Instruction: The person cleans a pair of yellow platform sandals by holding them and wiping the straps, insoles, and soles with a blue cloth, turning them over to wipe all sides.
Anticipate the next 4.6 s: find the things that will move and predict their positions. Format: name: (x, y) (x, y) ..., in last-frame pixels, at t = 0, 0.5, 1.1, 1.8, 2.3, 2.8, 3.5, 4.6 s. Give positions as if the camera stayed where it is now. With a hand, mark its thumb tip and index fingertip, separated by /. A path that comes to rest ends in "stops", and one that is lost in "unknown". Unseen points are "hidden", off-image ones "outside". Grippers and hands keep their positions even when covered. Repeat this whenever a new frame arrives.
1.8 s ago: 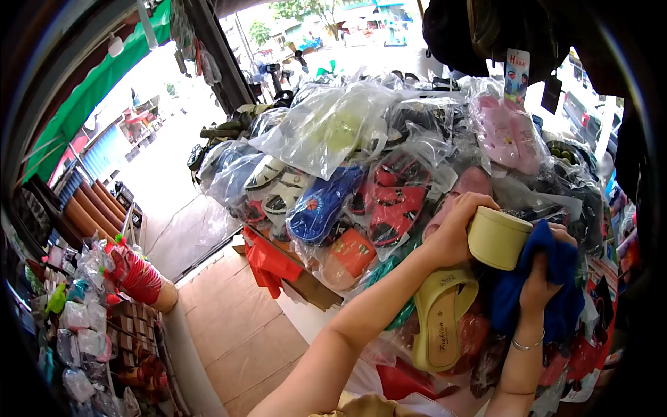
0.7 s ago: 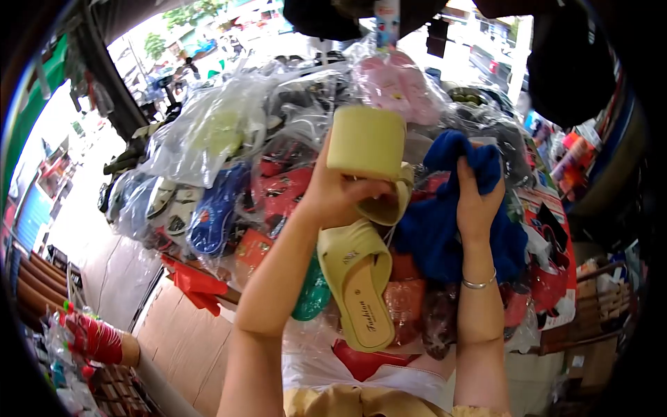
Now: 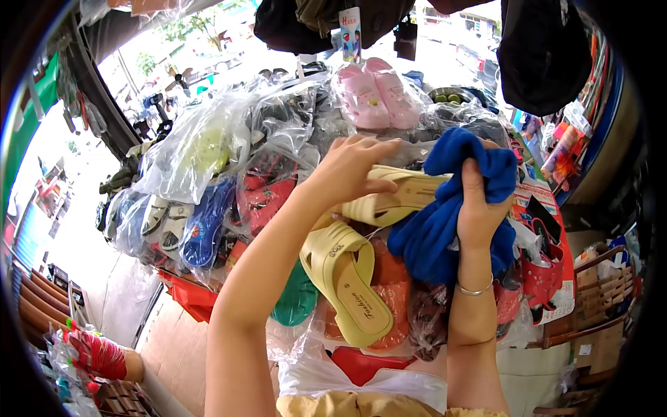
yellow platform sandal: (401, 196) (362, 193) stops
yellow platform sandal with red tag: (344, 279) (341, 251) (362, 220) (350, 229) (346, 227) (335, 229) (362, 241) (333, 211)
blue cloth: (450, 214) (448, 221) (455, 237) (457, 255) (439, 237) (424, 248) (424, 237) (449, 263)
left hand: (391, 193)/(395, 144) (341, 252)/(321, 195) (370, 218)/(331, 160) (355, 222)/(338, 175) (351, 226)/(339, 175) (318, 205)/(337, 181) (363, 239)/(362, 186) (311, 202)/(324, 163)
right hand: (467, 156)/(473, 142) (437, 169)/(446, 150) (404, 188)/(402, 161) (366, 217)/(359, 199) (405, 187)/(399, 168) (359, 228)/(345, 211) (392, 214)/(398, 180) (344, 270)/(333, 261)

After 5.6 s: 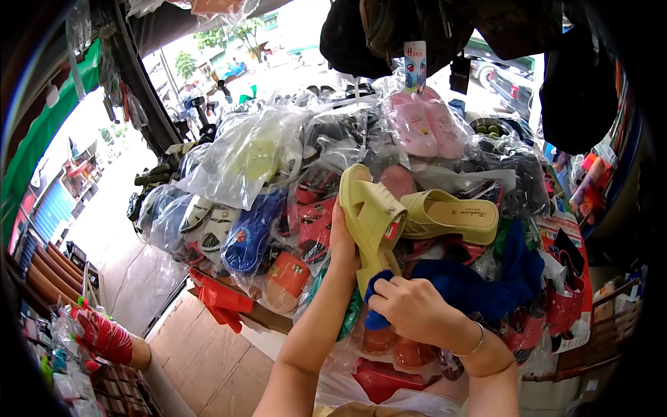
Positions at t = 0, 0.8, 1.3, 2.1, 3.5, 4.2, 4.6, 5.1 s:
yellow platform sandal with red tag: (371, 227) (358, 233) (355, 232) (368, 242) (410, 270) (408, 272) (413, 276) (399, 262)
blue cloth: (477, 284) (487, 282) (482, 282) (502, 282) (513, 258) (510, 262) (505, 261) (498, 265)
left hand: (335, 205)/(360, 192) (327, 207)/(373, 200) (354, 211)/(376, 203) (362, 222)/(377, 207) (379, 230)/(403, 224) (382, 230)/(406, 226) (388, 244)/(407, 235) (365, 221)/(385, 209)
right hand: (386, 309)/(383, 305) (396, 295)/(389, 290) (381, 304)/(378, 292) (415, 242)/(422, 214) (456, 233)/(457, 213) (441, 241)/(438, 221) (455, 217)/(457, 205) (440, 235)/(442, 194)

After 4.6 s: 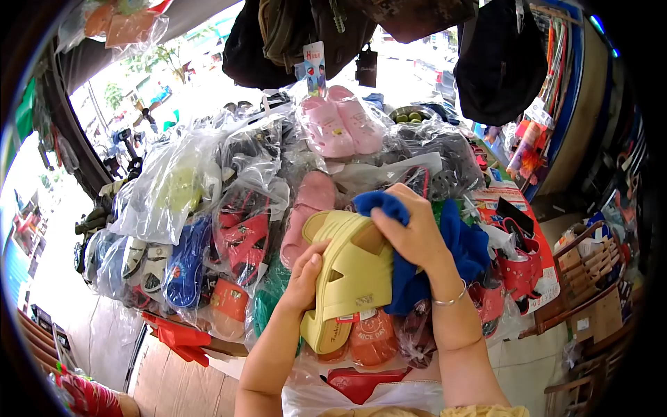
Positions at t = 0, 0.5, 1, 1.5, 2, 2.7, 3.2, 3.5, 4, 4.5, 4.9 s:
yellow platform sandal: (315, 224) (315, 224) (315, 224) (315, 224) (315, 224) (315, 224) (315, 224) (315, 224) (315, 224) (315, 224) (349, 223)
yellow platform sandal with red tag: (347, 279) (330, 268) (306, 253) (304, 247) (296, 246) (297, 248) (293, 247) (290, 247) (293, 246) (295, 246) (304, 247)
blue cloth: (438, 248) (430, 254) (424, 270) (425, 274) (420, 276) (424, 276) (427, 275) (424, 276) (429, 270) (404, 263) (395, 262)
left hand: (313, 253)/(332, 240) (286, 235)/(306, 219) (265, 233)/(293, 212) (258, 229)/(282, 214) (254, 231)/(280, 212) (254, 231)/(281, 211) (252, 232)/(279, 210) (251, 231)/(279, 208) (251, 233)/(276, 214) (252, 232)/(277, 214) (260, 229)/(278, 212)
right hand: (374, 215)/(374, 202) (361, 236)/(353, 195) (322, 285)/(305, 260) (319, 300)/(303, 282) (320, 332)/(297, 319) (320, 321)/(299, 297) (336, 340)/(309, 325) (329, 333)/(304, 318) (331, 331)/(304, 312) (368, 222)/(379, 200) (376, 199)/(383, 186)

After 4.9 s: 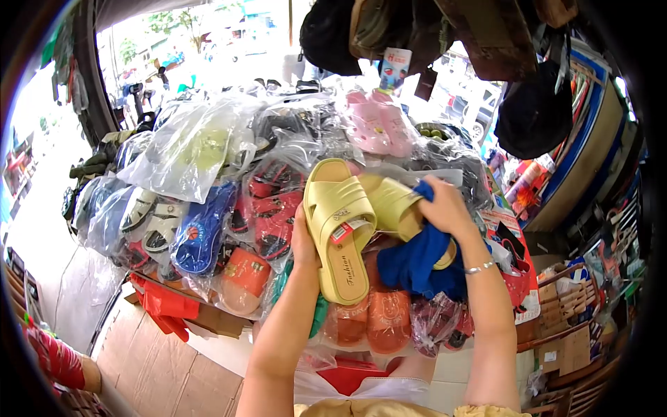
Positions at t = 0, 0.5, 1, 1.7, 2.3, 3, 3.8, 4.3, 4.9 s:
yellow platform sandal: (400, 212) (405, 227) stops
yellow platform sandal with red tag: (338, 229) (354, 234) stops
blue cloth: (422, 255) (424, 259) (480, 189) (470, 251) (442, 214) (443, 216) (455, 223) (442, 244) (435, 249)
left hand: (298, 204)/(317, 191) (326, 211)/(316, 188) (354, 223)/(349, 200) (352, 224)/(348, 205) (357, 230)/(350, 207) (348, 231)/(324, 193) stops
right hand: (417, 197)/(422, 187) (424, 209)/(424, 194) (531, 86)/(548, 77) (474, 212)/(482, 196) (387, 195)/(385, 189) (368, 194)/(365, 188) (400, 204)/(401, 196) (395, 283)/(388, 269) (370, 291)/(361, 282)

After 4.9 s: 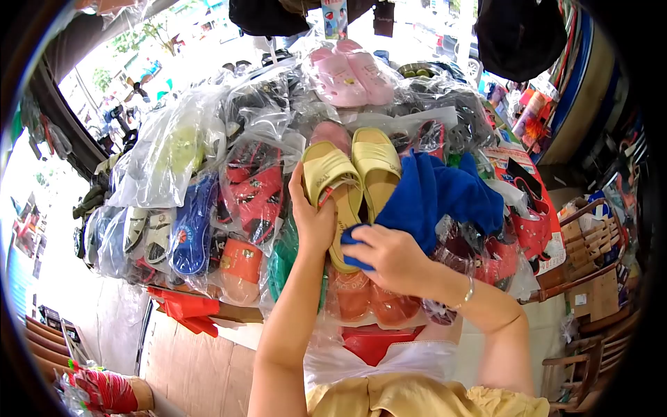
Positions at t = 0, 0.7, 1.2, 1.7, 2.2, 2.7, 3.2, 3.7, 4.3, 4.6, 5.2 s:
blue cloth: (429, 203) (429, 206) (453, 200) (446, 200) (427, 196) (436, 204) (441, 201) (438, 209) (434, 211) stops
right hand: (361, 262)/(348, 254) (358, 276)/(341, 270) (389, 218)/(382, 206) (377, 164)/(369, 148) (327, 165)/(310, 159) (346, 179)/(332, 172) (375, 157)/(362, 142) (392, 186)/(377, 171) (389, 170)/(372, 156) (373, 176)/(356, 162) (344, 198)/(328, 184)

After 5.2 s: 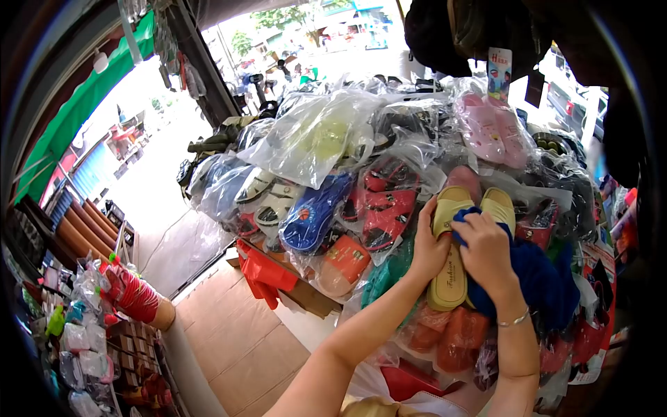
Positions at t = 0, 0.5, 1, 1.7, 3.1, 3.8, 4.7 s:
blue cloth: (526, 279) (537, 277) (538, 281) (539, 282) (538, 283) (536, 292) (538, 284)
right hand: (463, 243)/(456, 225) (468, 237)/(463, 222) (495, 220)/(486, 208) (506, 238)/(496, 221) (458, 293)/(450, 289) (483, 274)/(480, 269) (509, 245)/(503, 234)

